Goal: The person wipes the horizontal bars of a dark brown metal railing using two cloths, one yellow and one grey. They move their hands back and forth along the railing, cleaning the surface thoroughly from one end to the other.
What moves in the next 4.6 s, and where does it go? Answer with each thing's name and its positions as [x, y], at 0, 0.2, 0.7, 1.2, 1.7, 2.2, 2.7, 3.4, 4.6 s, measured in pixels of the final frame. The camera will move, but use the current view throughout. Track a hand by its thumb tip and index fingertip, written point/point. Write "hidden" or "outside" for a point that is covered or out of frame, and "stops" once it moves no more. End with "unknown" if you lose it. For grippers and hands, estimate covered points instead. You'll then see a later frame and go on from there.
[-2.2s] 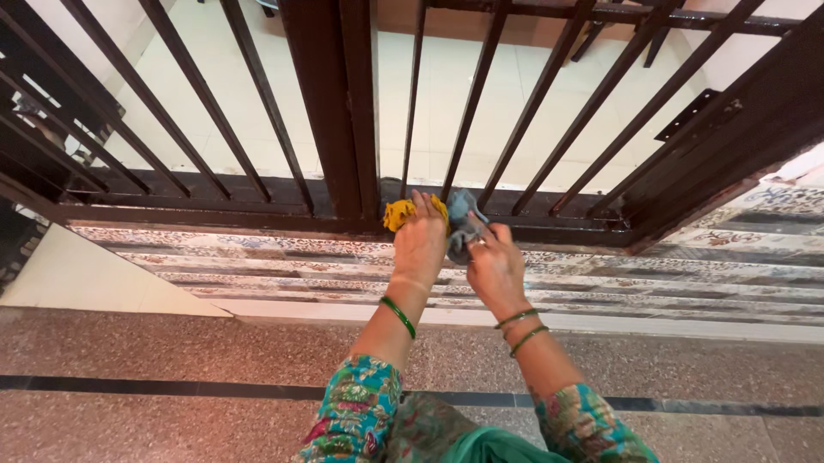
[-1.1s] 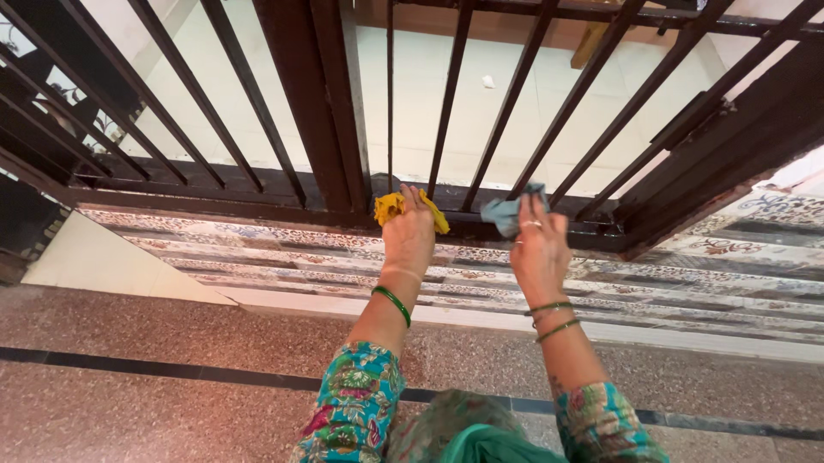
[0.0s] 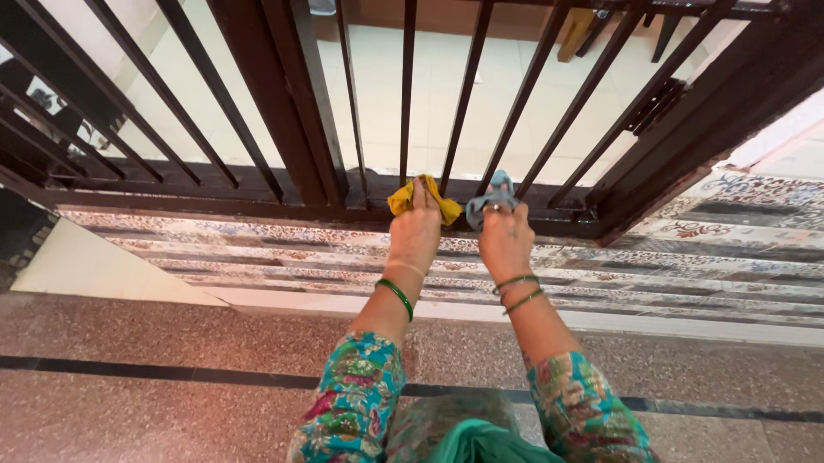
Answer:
grey-blue cloth: [493, 202] [492, 223] [509, 210] [548, 211] [554, 223] [614, 202] [581, 237] [561, 239] [502, 204]
left hand: [422, 215]/[424, 192] [422, 216]/[419, 193] [419, 214]/[413, 185] [420, 218]/[415, 195] [419, 214]/[410, 184] [417, 220]/[410, 190] [415, 220]/[409, 188] [414, 221]/[406, 190] [414, 225]/[414, 193]
right hand: [494, 224]/[488, 214] [501, 238]/[493, 218] [524, 235]/[520, 200] [561, 239]/[554, 208] [561, 254]/[564, 213] [584, 216]/[593, 206] [568, 248]/[574, 237] [542, 260]/[547, 245] [503, 237]/[504, 225]

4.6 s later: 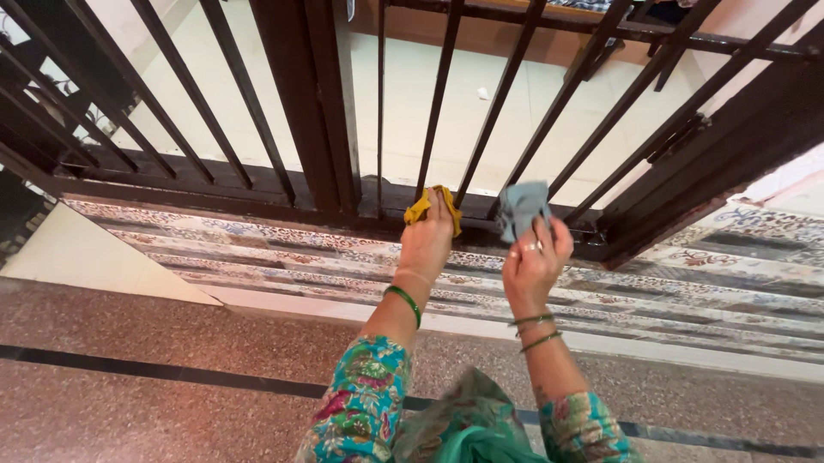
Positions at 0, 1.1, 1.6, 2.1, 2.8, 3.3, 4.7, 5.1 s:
yellow cloth: [433, 208] [451, 217] [449, 216] [447, 218] [442, 217] [438, 215] [447, 221] [446, 202]
grey-blue cloth: [524, 208] [535, 202] [523, 221] [547, 220] [622, 189] [577, 234] [551, 170] [563, 191]
left hand: [434, 226]/[435, 194] [459, 226]/[458, 198] [458, 224]/[452, 200] [456, 224]/[452, 209] [452, 227]/[447, 213] [447, 225]/[445, 211] [449, 228]/[451, 201] [451, 202]/[447, 175]
right hand: [523, 241]/[525, 229] [545, 230]/[543, 203] [536, 254]/[528, 224] [554, 248]/[559, 216] [591, 212]/[597, 209] [562, 267]/[566, 252] [534, 199]/[543, 198] [544, 212]/[553, 218]

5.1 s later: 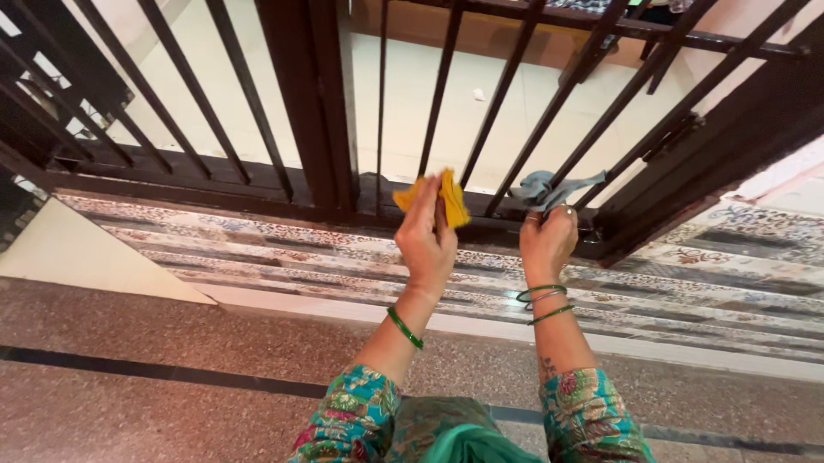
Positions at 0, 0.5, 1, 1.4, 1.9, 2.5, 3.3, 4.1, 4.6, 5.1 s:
yellow cloth: [435, 199] [451, 184] [446, 218] [431, 166] [426, 205] [391, 169] [400, 220] [406, 207] [402, 205] [391, 201]
grey-blue cloth: [554, 189] [546, 206] [522, 195] [520, 217] [505, 173] [485, 209] [462, 188] [501, 213] [464, 214] [494, 213]
left hand: [440, 199]/[436, 172] [476, 187]/[461, 159] [458, 219]/[459, 208] [445, 171]/[438, 137] [435, 211]/[431, 196] [402, 177]/[389, 148] [404, 225]/[400, 226] [421, 231]/[409, 194] [407, 218]/[404, 185] [402, 220]/[401, 192]
right hand: [535, 210]/[544, 216] [525, 228]/[535, 210] [514, 221]/[525, 227] [508, 241]/[513, 238] [482, 194]/[495, 198] [477, 224]/[484, 225] [455, 218]/[457, 218] [507, 236]/[502, 213] [480, 248]/[472, 216] [499, 237]/[503, 199]

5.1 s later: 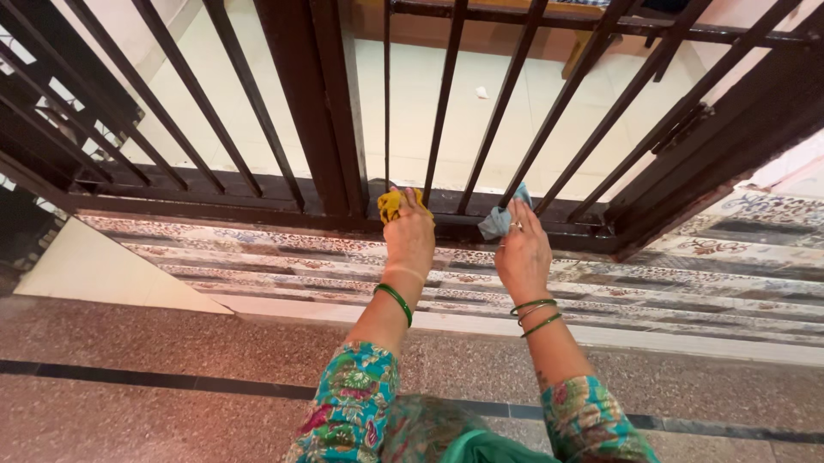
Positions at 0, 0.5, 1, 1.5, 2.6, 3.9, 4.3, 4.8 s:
yellow cloth: [402, 205] [401, 210] [394, 211] [383, 205] [377, 213] [379, 219] [376, 212] [372, 208]
grey-blue cloth: [506, 215] [522, 236] [531, 218] [575, 224] [622, 198] [550, 241] [518, 235] [499, 232]
left hand: [413, 223]/[412, 195] [404, 234]/[403, 194] [394, 217]/[405, 192] [397, 211]/[395, 188] [389, 212]/[386, 191] stops
right hand: [512, 239]/[516, 201] [538, 260]/[531, 228] [541, 239]/[544, 207] [577, 248]/[591, 210] [605, 210]/[635, 176] [559, 263]/[569, 224] [530, 256]/[535, 209] [515, 252]/[517, 219]

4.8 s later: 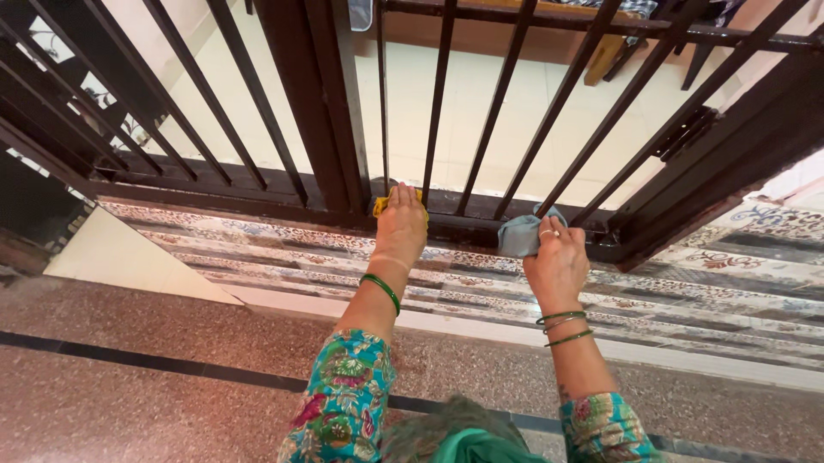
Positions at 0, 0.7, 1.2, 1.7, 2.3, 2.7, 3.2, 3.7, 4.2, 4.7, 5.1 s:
yellow cloth: [398, 203] [402, 203] [416, 205] [416, 213] [412, 157] [419, 207] [424, 211] [408, 214] [410, 213] [420, 212] [419, 212]
grey-blue cloth: [525, 231] [490, 227] [480, 230] [475, 229] [478, 233] [479, 232] [477, 231] [448, 205] [449, 230] [482, 253] [509, 260]
left hand: [413, 211]/[409, 184] [416, 212]/[413, 183] [429, 221]/[430, 190] [425, 226]/[428, 201] [418, 167]/[398, 141] [415, 221]/[409, 195] [433, 223]/[431, 197] [441, 225]/[432, 200] [431, 223]/[426, 199] stops
right hand: [540, 252]/[544, 219] [514, 246]/[511, 212] [503, 247]/[492, 208] [489, 232]/[492, 206] [493, 235]/[495, 208] [494, 234]/[497, 207] [493, 235]/[492, 209] [455, 221]/[452, 183] [461, 239]/[452, 215] [502, 264]/[491, 233] [523, 269]/[513, 244]

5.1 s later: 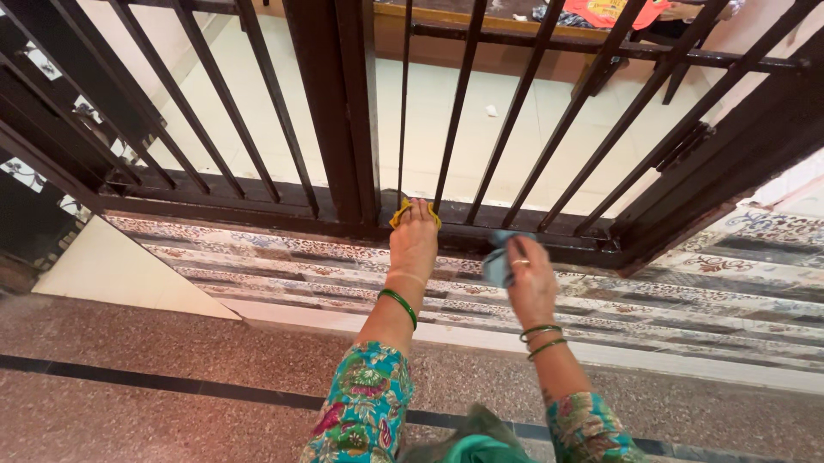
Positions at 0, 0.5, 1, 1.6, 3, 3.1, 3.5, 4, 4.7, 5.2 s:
yellow cloth: [415, 213] [413, 215] [413, 219] [411, 216] [455, 224] [454, 228] [447, 242] [341, 198] [336, 224] [335, 215]
grey-blue cloth: [503, 257] [508, 240] [468, 245] [549, 245] [597, 229] [597, 229] [604, 227] [521, 236] [421, 233] [399, 259]
left hand: [424, 223]/[419, 199] [422, 226]/[419, 201] [422, 229]/[418, 203] [416, 227]/[418, 200] [459, 240]/[462, 221] [446, 242]/[460, 219] [438, 256]/[454, 238] [353, 210]/[344, 184] [342, 242]/[344, 213] [344, 235]/[346, 214]
right hand: [517, 266]/[506, 242] [477, 253]/[502, 233] [420, 266]/[422, 235] [522, 258]/[549, 228] [551, 269]/[597, 236] [550, 270]/[597, 238] [554, 263]/[599, 235] [489, 261]/[517, 224] [435, 261]/[424, 223] [415, 266]/[415, 236]

